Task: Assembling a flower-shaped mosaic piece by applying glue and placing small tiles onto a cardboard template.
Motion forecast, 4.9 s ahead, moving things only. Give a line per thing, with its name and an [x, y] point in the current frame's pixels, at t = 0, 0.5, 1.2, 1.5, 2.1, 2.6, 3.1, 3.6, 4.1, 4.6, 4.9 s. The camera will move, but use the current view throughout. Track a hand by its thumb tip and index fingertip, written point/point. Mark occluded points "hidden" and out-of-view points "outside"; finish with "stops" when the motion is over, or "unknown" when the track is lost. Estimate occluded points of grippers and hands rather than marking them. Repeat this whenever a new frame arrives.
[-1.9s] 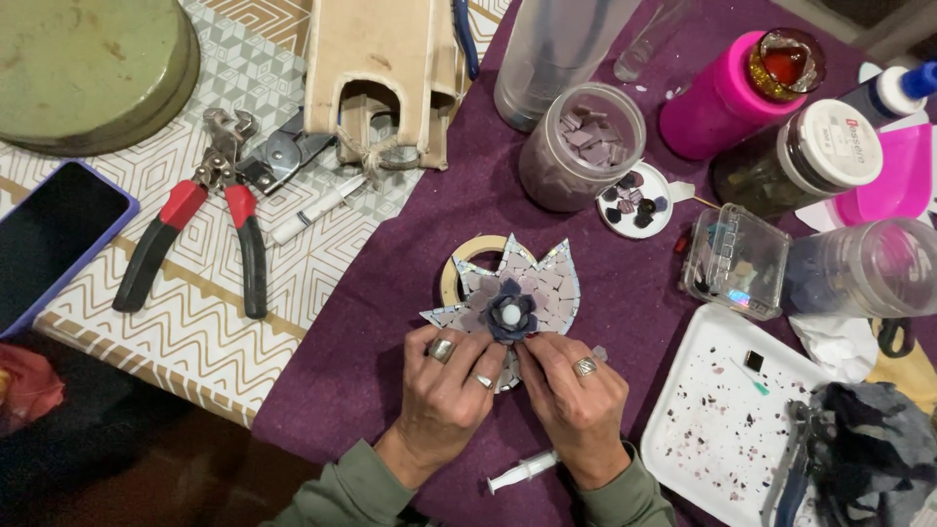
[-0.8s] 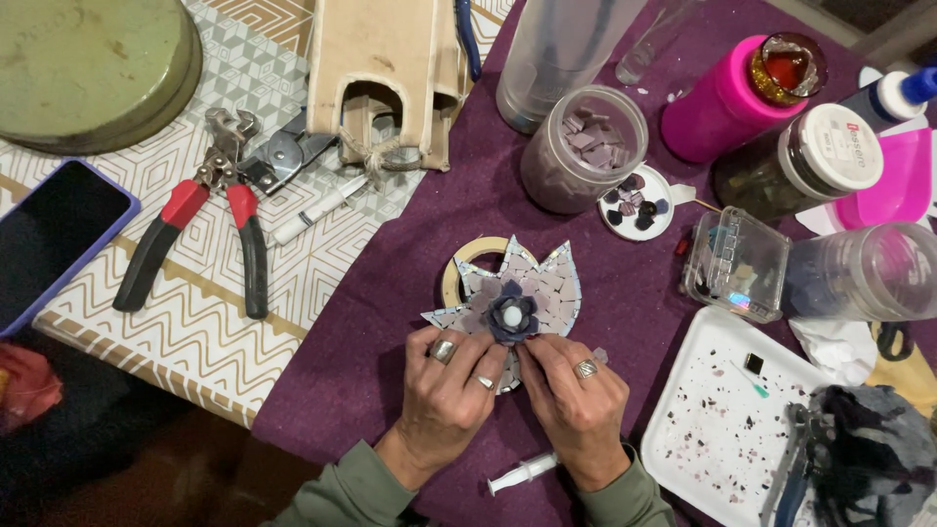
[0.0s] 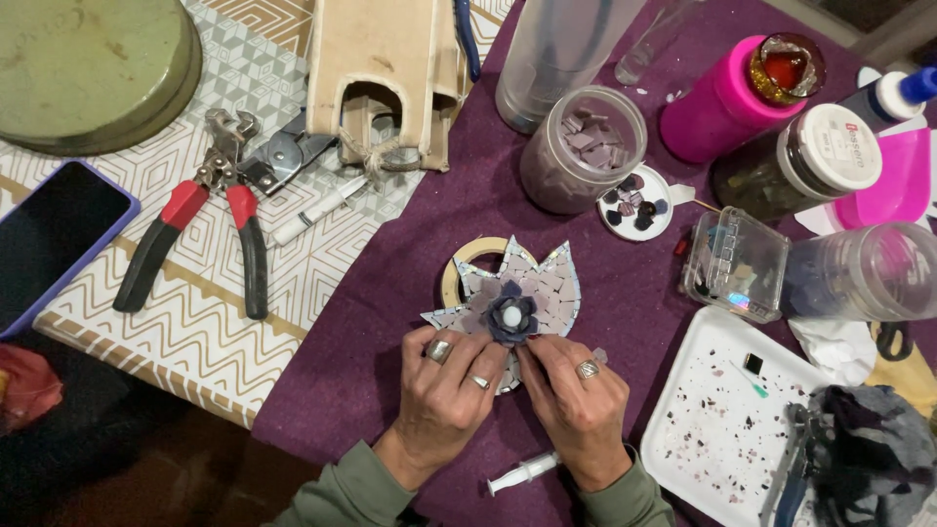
left hand: [501, 355]/[499, 348] [502, 354]/[499, 347] [493, 359]/[495, 347] [500, 354]/[495, 351] [500, 355]/[495, 352] [506, 355]/[493, 350] [505, 355]/[494, 343] [491, 359]/[480, 350] [502, 354]/[493, 337] [504, 358]/[507, 342] [504, 360]/[507, 348]

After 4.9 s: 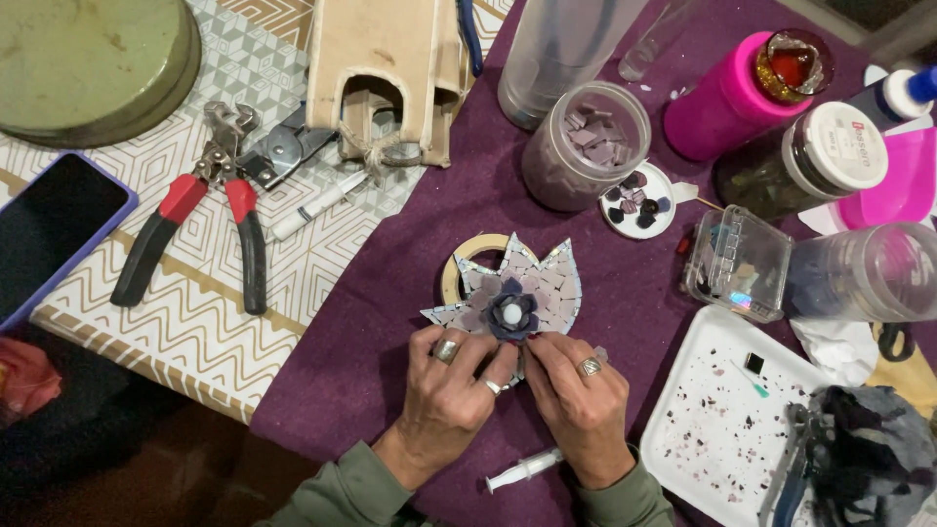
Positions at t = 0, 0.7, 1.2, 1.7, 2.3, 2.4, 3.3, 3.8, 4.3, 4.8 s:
left hand: [506, 359]/[509, 348] [507, 363]/[507, 346] [504, 368]/[509, 345] [505, 361]/[510, 343] [506, 353]/[504, 327] [506, 353]/[504, 329] [495, 362]/[499, 346] stops

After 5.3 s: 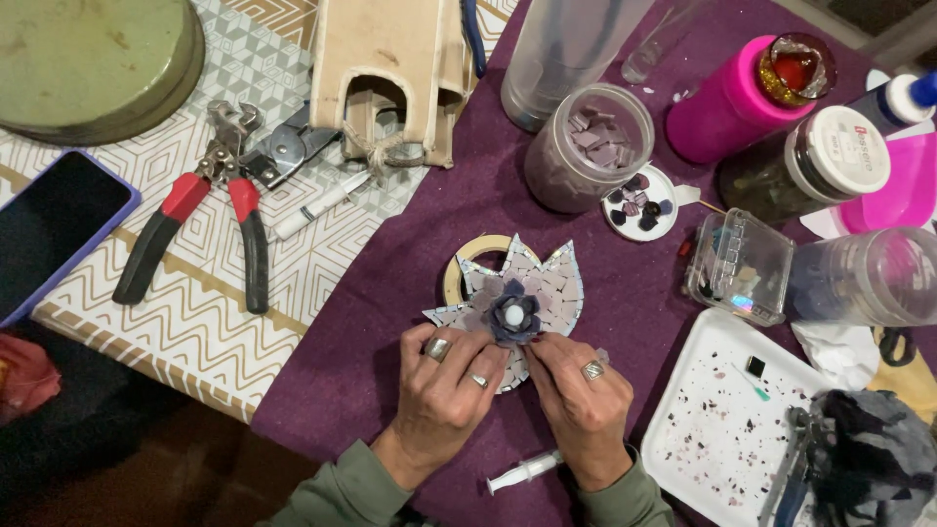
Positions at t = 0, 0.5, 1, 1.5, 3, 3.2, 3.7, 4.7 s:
small plastic glue syringe: [526, 470] [526, 470] [526, 470] [526, 470] [526, 470] [526, 470] [526, 470] [662, 345]
left hand: [506, 356]/[497, 351] [505, 355]/[501, 350] [505, 351]/[501, 348] [506, 351]/[500, 350] [468, 355]/[467, 330] [444, 350]/[440, 323] [424, 341]/[392, 294] [431, 333]/[387, 291]
right hand: [531, 349]/[539, 341] [529, 350]/[536, 338] [529, 351]/[537, 340] [528, 353]/[537, 341] [544, 356]/[551, 336] [562, 360]/[566, 336] [554, 491]/[542, 456] [758, 330]/[691, 333]

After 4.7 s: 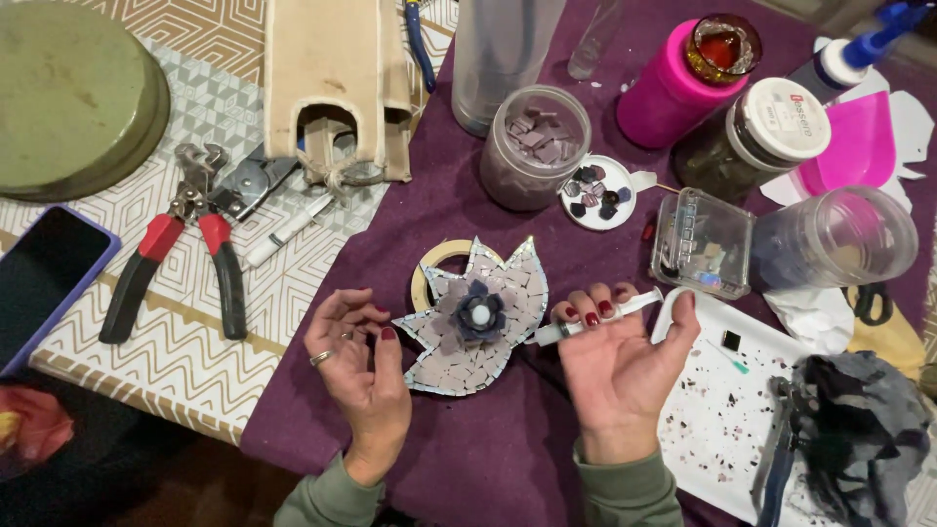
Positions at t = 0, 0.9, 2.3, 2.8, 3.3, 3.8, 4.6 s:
small plastic glue syringe: [597, 316] [565, 311] [561, 309] [561, 309] [580, 308] [510, 473] [514, 437]
right hand: [691, 293]/[629, 303] [630, 280]/[597, 294] [625, 280]/[593, 289] [625, 279]/[594, 288] [657, 287]/[614, 293] [447, 495]/[480, 482] [567, 338]/[564, 313]

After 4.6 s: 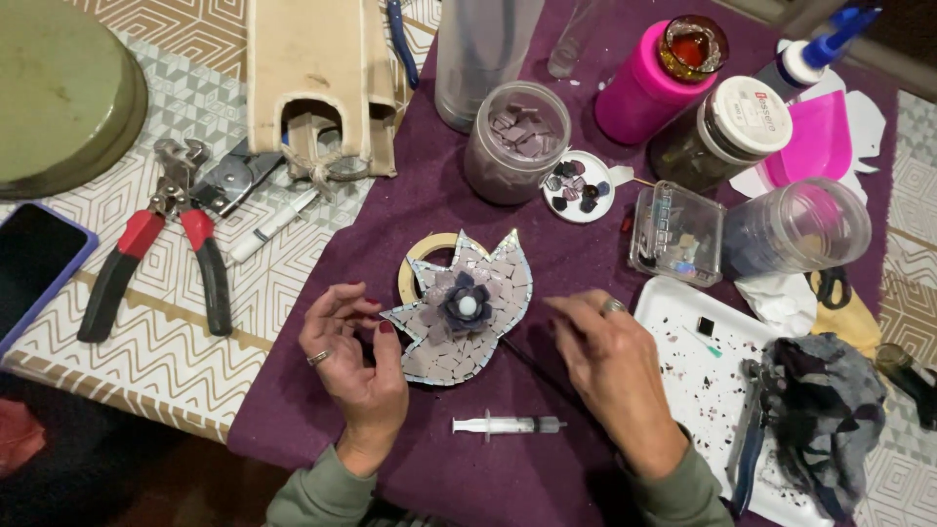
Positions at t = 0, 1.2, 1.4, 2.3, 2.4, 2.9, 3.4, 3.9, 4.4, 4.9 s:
small lilac petal tile: hidden [510, 293] [520, 308] [510, 388] [506, 394] [516, 319] [507, 317] stops
left hand: [385, 328]/[336, 291] [389, 331]/[341, 295] [408, 342]/[373, 338] [495, 392]/[496, 384] [496, 400]/[496, 395] [441, 360]/[425, 329] [434, 350]/[418, 320] [435, 354]/[414, 318] [474, 350]/[443, 318] [483, 345]/[440, 305]
right hand: [559, 326]/[556, 303] [515, 305]/[518, 280] [527, 321]/[529, 295] [533, 402]/[525, 381] [528, 408]/[521, 392] [530, 323]/[527, 316] [520, 315]/[516, 310] [522, 315]/[515, 302] [521, 317]/[515, 300] [516, 320]/[511, 305]

